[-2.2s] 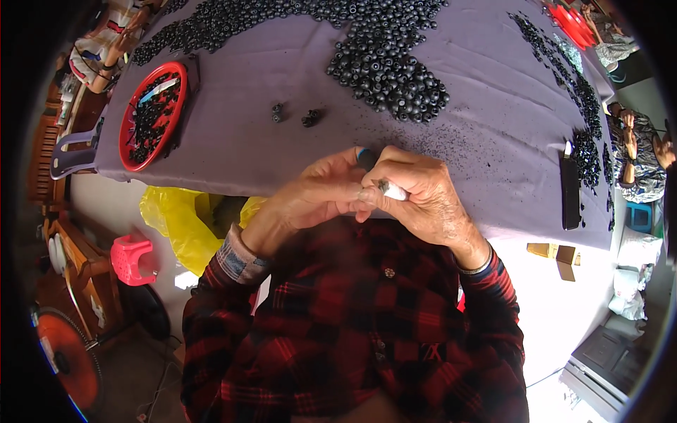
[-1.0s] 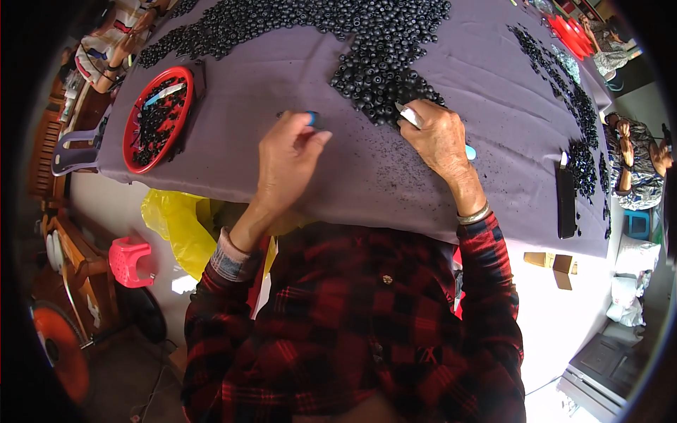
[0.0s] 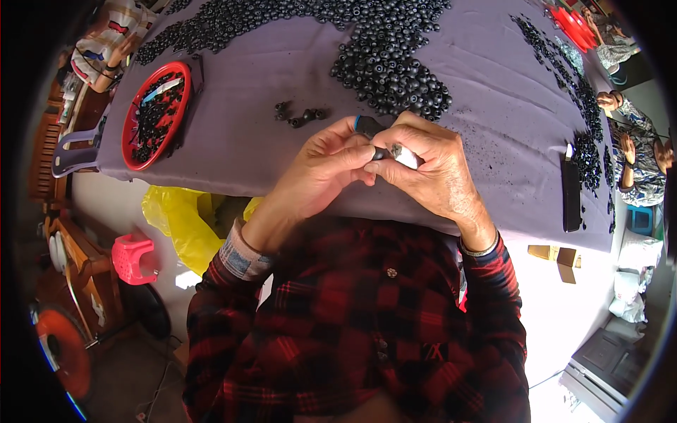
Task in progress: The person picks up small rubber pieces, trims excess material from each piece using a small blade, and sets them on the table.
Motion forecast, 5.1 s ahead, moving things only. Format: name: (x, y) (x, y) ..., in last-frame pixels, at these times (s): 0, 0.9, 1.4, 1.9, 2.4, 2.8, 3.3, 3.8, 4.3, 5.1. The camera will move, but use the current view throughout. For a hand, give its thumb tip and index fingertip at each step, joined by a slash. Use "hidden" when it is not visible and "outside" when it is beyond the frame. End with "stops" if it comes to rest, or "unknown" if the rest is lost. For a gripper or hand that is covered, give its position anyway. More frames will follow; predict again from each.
small blade with white-wrapped blue handle: (405, 157) (392, 159) (388, 157) (430, 138) (392, 171) (413, 120) (409, 155) (409, 156) (422, 140) (400, 150)
small black rubber piece: (380, 153) (369, 145) (368, 148) (373, 153) (358, 192) hidden hidden hidden hidden hidden
small black rubber piece: hidden hidden hidden hidden hidden hidden (383, 153) (380, 160) (371, 150) (380, 174)
left hand: (367, 144)/(375, 131) (359, 137)/(368, 120) (359, 141)/(366, 125) (365, 151)/(373, 135) (351, 186)/(361, 166) (306, 129)/(290, 120) (376, 152)/(373, 134) (372, 155)/(377, 139) (362, 146)/(368, 134) (370, 167)/(380, 145)
right hand: (373, 162)/(378, 144) (381, 166)/(384, 151) (375, 168)/(379, 156) (406, 143)/(405, 131) (378, 170)/(384, 165) (412, 127)/(408, 111) (387, 157)/(384, 142) (375, 167)/(380, 158) (400, 149)/(402, 136) (386, 160)/(391, 148)

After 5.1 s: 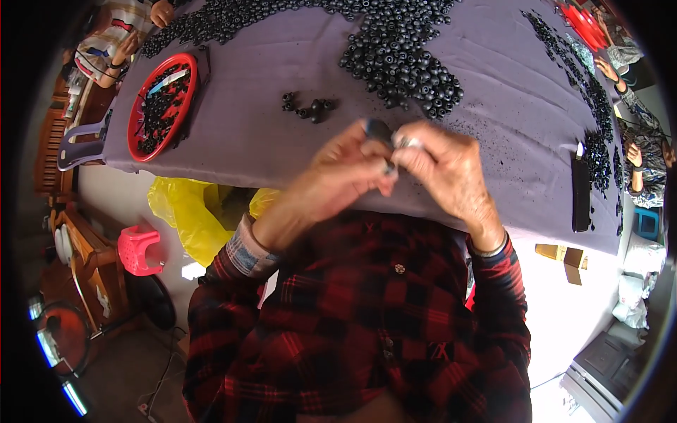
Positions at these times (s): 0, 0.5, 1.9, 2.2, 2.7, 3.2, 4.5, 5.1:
small blade with white-wrapped blue handle: (410, 143) (429, 155) (395, 159) (436, 129) (407, 192) (448, 116) (421, 165) (420, 174)
small black rubber piece: (389, 167) (382, 157) (377, 152) (385, 163) hidden hidden (326, 121) (326, 121)
left hand: (380, 159)/(390, 138) (375, 151)/(382, 130) (369, 143)/(373, 122) (381, 161)/(387, 131) (382, 189)/(393, 158) (332, 130)/(319, 117) (387, 161)/(390, 143) (391, 169)/(396, 155)
right hand: (396, 153)/(402, 141) (397, 170)/(401, 140) (384, 170)/(390, 161) (424, 135)/(426, 129) (379, 194)/(387, 189) (436, 123)/(448, 115) (394, 172)/(395, 155) (399, 180)/(398, 164)

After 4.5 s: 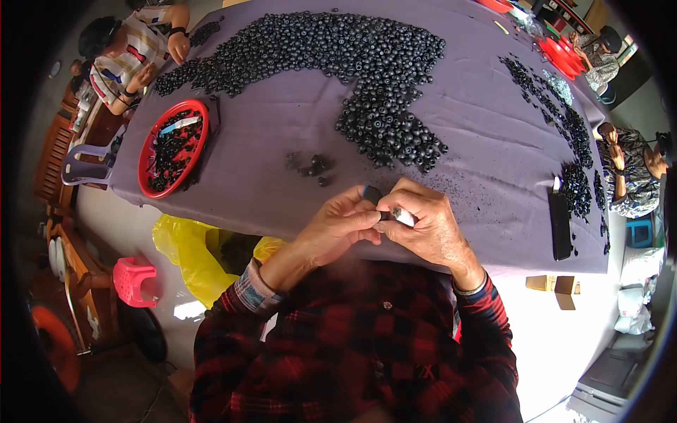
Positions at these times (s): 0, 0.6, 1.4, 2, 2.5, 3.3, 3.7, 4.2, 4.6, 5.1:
small blade with white-wrapped blue handle: (404, 217) (403, 224) (408, 206) (387, 214) (403, 185) (390, 207) (385, 219) (375, 219) (374, 219) (380, 224)
small black rubber piece: (384, 216) (387, 225) (380, 211) (368, 200) (381, 223) (376, 205) hidden hidden hidden hidden
left hand: (376, 214)/(378, 199) (379, 221)/(383, 209) (372, 210)/(384, 194) (360, 196)/(363, 181) (373, 212)/(378, 192) (372, 204)/(377, 188) (366, 211)/(372, 181) (358, 214)/(371, 184) (355, 212)/(368, 184) (356, 222)/(371, 195)
right hand: (382, 223)/(382, 209) (386, 230)/(384, 217) (378, 217)/(378, 212) (378, 222)/(383, 206) (392, 199)/(395, 189) (384, 215)/(387, 208) (373, 227)/(378, 209) (369, 230)/(370, 215) (365, 231)/(370, 218) (368, 229)/(372, 224)

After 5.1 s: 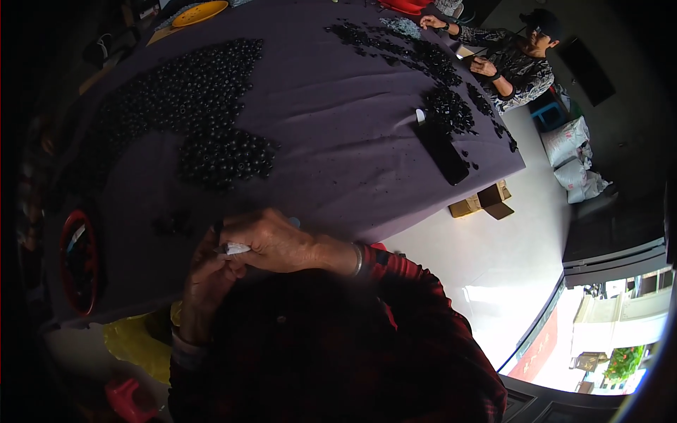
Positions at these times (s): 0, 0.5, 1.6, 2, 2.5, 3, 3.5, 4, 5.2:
small blade with white-wrapped blue handle: (237, 249) (328, 140) (263, 217) (258, 222) (250, 215) (244, 230) (242, 231) (263, 219) (260, 247)
small black rubber piece: hidden hidden (232, 228) (230, 233) (228, 239) (216, 230) (220, 235) (222, 233) (237, 258)
left hand: (221, 256)/(226, 225) (200, 235)/(196, 229) (230, 225)/(232, 206) (229, 231)/(231, 210) (233, 233)/(235, 212) (215, 228)/(214, 207) (225, 235)/(223, 209) (223, 230)/(219, 207) (242, 255)/(249, 225)
right hand: (230, 258)/(229, 253) (312, 149)/(315, 145) (242, 234)/(241, 218) (238, 240)/(236, 226) (234, 233)/(236, 233) (241, 241)/(234, 222) (242, 238)/(237, 223) (247, 234)/(243, 213) (238, 259)/(241, 256)

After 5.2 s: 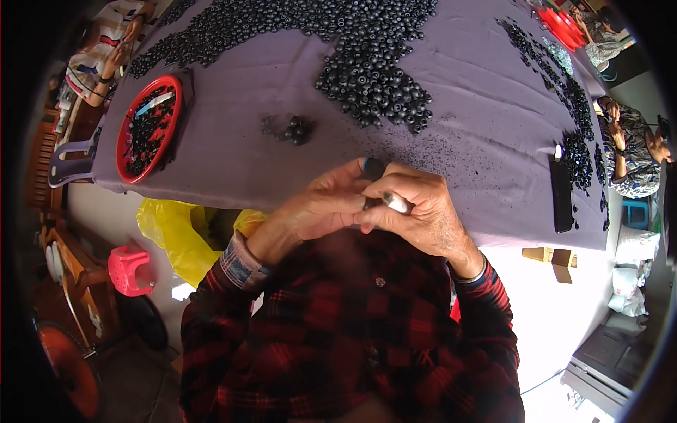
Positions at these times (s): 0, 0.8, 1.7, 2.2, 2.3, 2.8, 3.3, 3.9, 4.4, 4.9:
small blade with white-wrapped blue handle: (397, 202) (395, 197) (378, 187) (412, 162) (406, 185) (407, 137) (394, 120) (404, 162) (402, 170) (401, 161)
small black rubber piece: (371, 203) hidden (361, 179) (375, 197) (373, 198) hidden hidden (299, 143) stops
left hand: (368, 199)/(385, 172) (364, 189)/(376, 164) (357, 174)/(366, 146) (371, 201)/(383, 160) (366, 194)/(375, 156) (355, 179)/(357, 156) (315, 137)/(306, 124) (359, 162)/(366, 137) (360, 169)/(367, 151) (351, 162)/(357, 147)
right hand: (366, 203)/(368, 200) (371, 196)/(370, 189) (370, 196)/(374, 188) (406, 164)/(408, 158) (383, 198)/(386, 174) (390, 144)/(401, 140) (385, 127)/(390, 121) (367, 182)/(370, 166) (365, 181)/(370, 167) (370, 169)/(376, 150)

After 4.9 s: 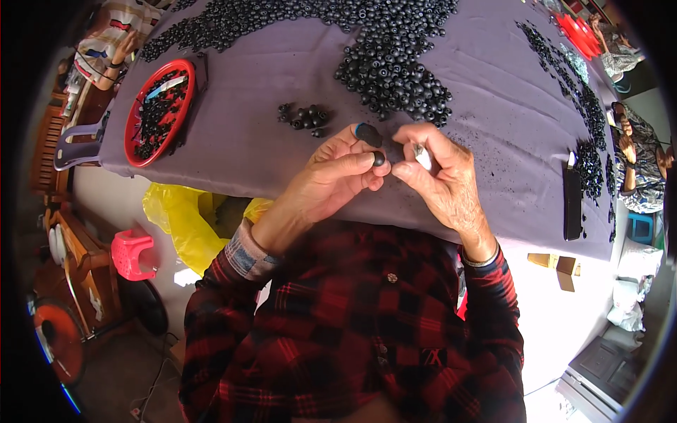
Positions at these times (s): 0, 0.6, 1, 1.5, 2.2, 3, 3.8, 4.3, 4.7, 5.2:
small blade with white-wrapped blue handle: (422, 157) (396, 166) (428, 164) (423, 148) (396, 129) (410, 174) (398, 167) (433, 131) (423, 163) (407, 175)
small black rubber piece: (378, 159) (375, 156) (389, 177) hidden hidden hidden hidden hidden hidden hidden
small black rubber piece: hidden hidden hidden hidden hidden (389, 170) (377, 154) (389, 166) (380, 159) hidden
left hand: (371, 154)/(377, 140) (367, 149)/(370, 140) (381, 174)/(386, 151) (367, 173)/(365, 148) (339, 134)/(325, 116) (381, 168)/(385, 149) (369, 149)/(372, 130) (381, 168)/(386, 146) (373, 156)/(374, 137) (366, 170)/(363, 145)
right hand: (391, 163)/(397, 144) (381, 176)/(384, 161) (406, 173)/(410, 154) (403, 150)/(414, 148) (384, 132)/(390, 122) (387, 176)/(389, 161) (387, 177)/(391, 157) (424, 136)/(426, 131) (396, 169)/(403, 146) (395, 177)/(403, 169)

